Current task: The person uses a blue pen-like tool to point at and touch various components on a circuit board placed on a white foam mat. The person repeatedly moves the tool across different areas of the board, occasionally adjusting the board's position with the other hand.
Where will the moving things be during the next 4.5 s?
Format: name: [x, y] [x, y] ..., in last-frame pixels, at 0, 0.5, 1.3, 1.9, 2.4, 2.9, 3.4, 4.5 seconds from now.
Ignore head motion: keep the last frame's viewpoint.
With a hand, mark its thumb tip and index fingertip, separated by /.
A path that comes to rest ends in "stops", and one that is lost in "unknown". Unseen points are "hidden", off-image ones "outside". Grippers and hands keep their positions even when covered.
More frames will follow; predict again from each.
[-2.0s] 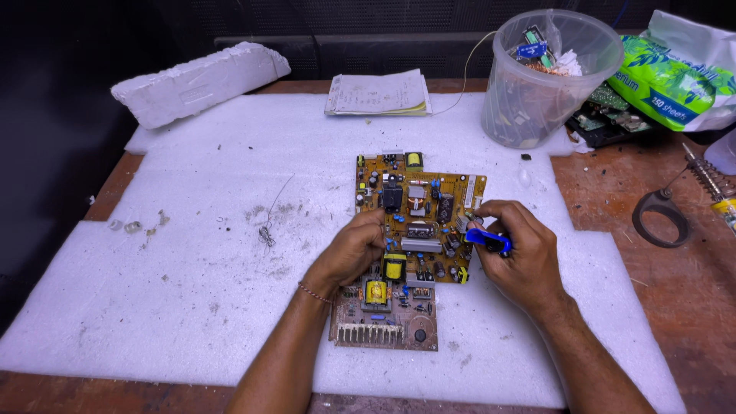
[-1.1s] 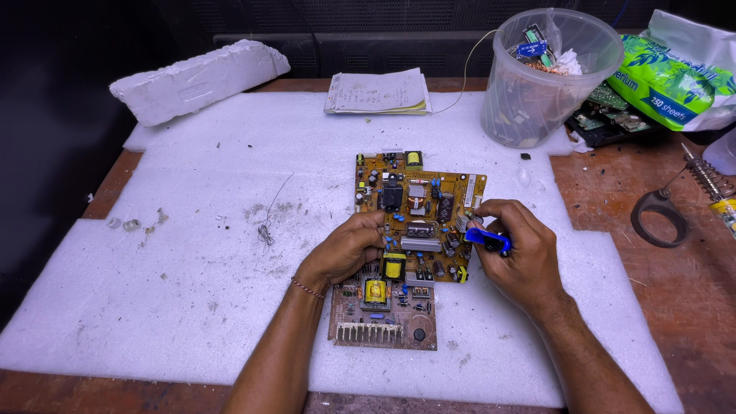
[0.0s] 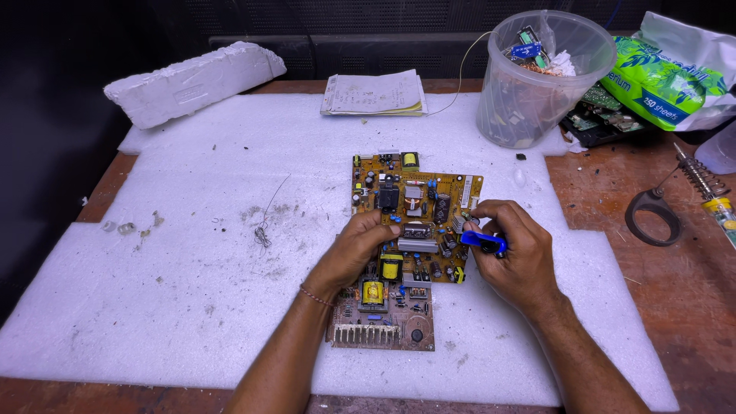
left hand: [389, 230]/[391, 236] [395, 217]/[401, 234] [396, 224]/[396, 235] [391, 225]/[389, 235] [398, 217]/[409, 214] [384, 223]/[396, 217] [395, 231]/[404, 216] [388, 220]/[399, 214]

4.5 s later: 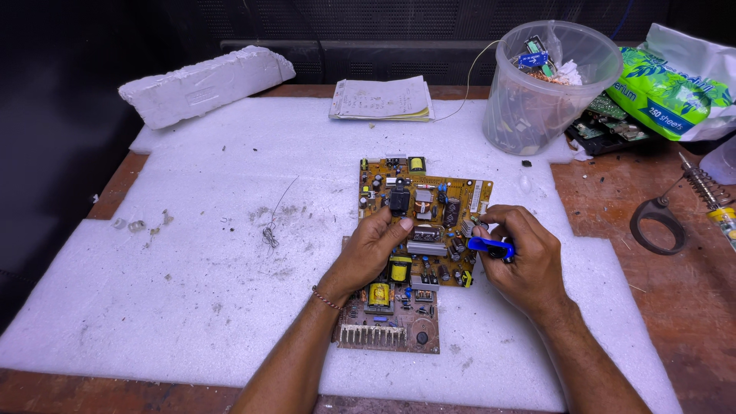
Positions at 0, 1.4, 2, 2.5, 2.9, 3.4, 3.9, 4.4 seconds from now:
blue pen-like desoldering pump: [492, 247] [474, 255] [464, 256] [490, 247] [492, 219] [496, 214] stops
left hand: [394, 223]/[405, 217] [415, 235]/[426, 208] [418, 235]/[428, 208] [412, 234]/[423, 212] [422, 237]/[435, 214] stops
right hand: [477, 223]/[482, 222] [458, 232]/[451, 201] [459, 235]/[443, 200] [475, 216]/[470, 199] [462, 202]/[477, 180] [469, 196]/[472, 184] [471, 196]/[474, 187] [464, 194]/[476, 189]

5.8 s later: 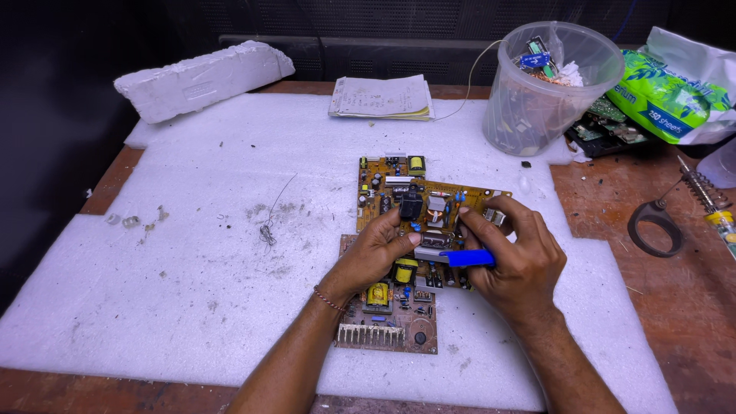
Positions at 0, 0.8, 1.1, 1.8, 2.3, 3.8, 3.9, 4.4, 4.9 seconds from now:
blue pen-like desoldering pump: [483, 258] [504, 226] [503, 217] [519, 239] [542, 215] [513, 230] [508, 234] [509, 235] [503, 235]
left hand: [421, 236]/[432, 210] [425, 240]/[439, 215] [425, 241]/[440, 217] [418, 233]/[428, 206] [406, 233]/[413, 211] [413, 232]/[422, 206] stops
right hand: [465, 223]/[462, 210] [471, 217]/[511, 186] [468, 210]/[499, 196] [502, 213]/[507, 187] [499, 215]/[505, 206] [482, 257]/[489, 228] [481, 256]/[487, 221] [491, 254]/[490, 225] [487, 252]/[487, 223]

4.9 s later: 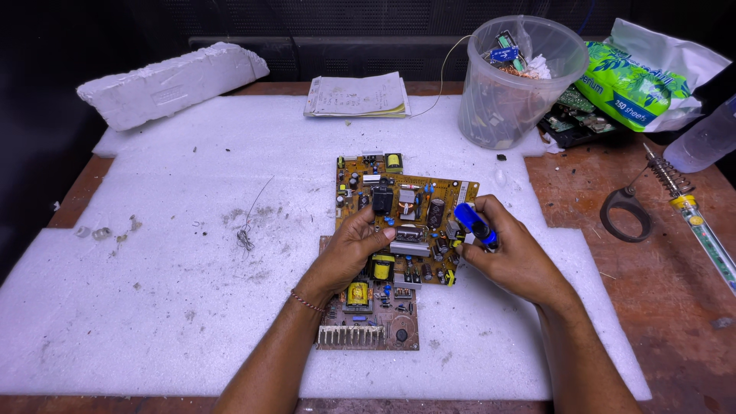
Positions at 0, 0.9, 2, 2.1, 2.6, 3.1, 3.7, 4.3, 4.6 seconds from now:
left hand: [392, 230]/[400, 204] [381, 224]/[392, 224] [376, 238]/[392, 227] [371, 245]/[387, 230] [383, 248]/[383, 235] [370, 240]/[382, 230] [383, 247]/[394, 237] [373, 245]/[384, 235] [383, 246]/[387, 246]
right hand: [463, 246]/[463, 216] [441, 246]/[458, 216] stops

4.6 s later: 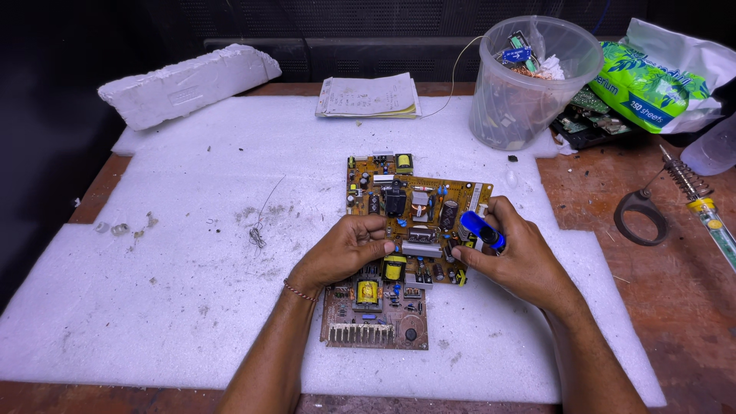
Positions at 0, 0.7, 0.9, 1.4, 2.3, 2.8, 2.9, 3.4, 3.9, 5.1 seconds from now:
blue pen-like desoldering pump: [486, 232] [485, 232] [483, 236] [454, 269] [487, 259] [479, 249] [477, 248] [484, 253] [460, 263] [463, 207]
yellow-brown circuit board with silver heatsink: [431, 231] [432, 231] [428, 229] [407, 204] [416, 202] [411, 203] [410, 204] [418, 212] [420, 222] [424, 227]
left hand: [394, 246]/[397, 247] [398, 254]/[395, 246] [395, 224]/[396, 237] [368, 205]/[381, 202] [385, 219]/[391, 184] [396, 224]/[394, 188] [397, 225]/[396, 194] [401, 231]/[398, 202] [414, 250]/[410, 211] [418, 257]/[418, 234]
right hand: [456, 250]/[475, 220] [454, 249]/[473, 215] [458, 246]/[478, 204] [439, 249]/[431, 242] [452, 233]/[450, 224] [453, 229]/[451, 219] [453, 229]/[451, 222] [459, 226]/[458, 224] [444, 239]/[440, 229] [443, 193]/[446, 184]

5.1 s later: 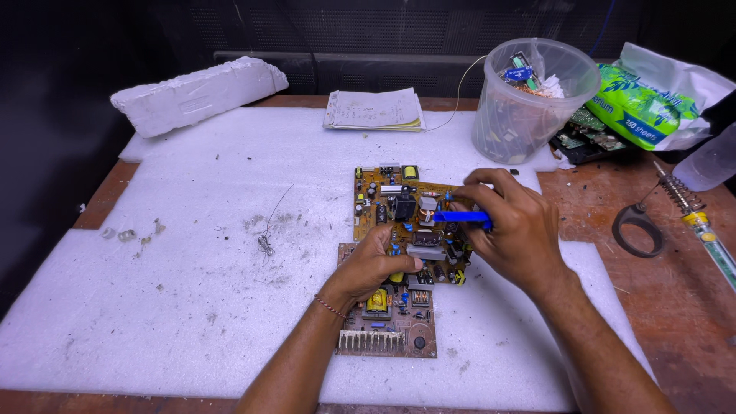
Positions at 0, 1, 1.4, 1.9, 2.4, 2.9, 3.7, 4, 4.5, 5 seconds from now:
blue pen-like desoldering pump: [474, 217] [446, 194] [440, 201] [413, 247] [459, 270] [495, 293] [475, 299] [512, 281] [455, 318] [493, 286]
yellow-brown circuit board with silver heatsink: [434, 237] [433, 237] [430, 236] [433, 221] [432, 236] [430, 233] stops
left hand: [426, 266]/[427, 243] [426, 265]/[425, 240] [424, 266]/[427, 239] [430, 261]/[428, 241] [428, 266]/[428, 241] [421, 263]/[425, 232] [422, 260]/[421, 227] [419, 261]/[419, 231] [418, 258]/[414, 234] [414, 257]/[392, 242]
right hand: [454, 203]/[457, 195] [442, 210]/[445, 191] [451, 215]/[443, 195] [418, 238]/[417, 231] [443, 234]/[446, 235] [477, 257]/[477, 259] [463, 264]/[458, 261] [497, 243]/[494, 242] [445, 281]/[441, 277] [472, 294]/[489, 270]

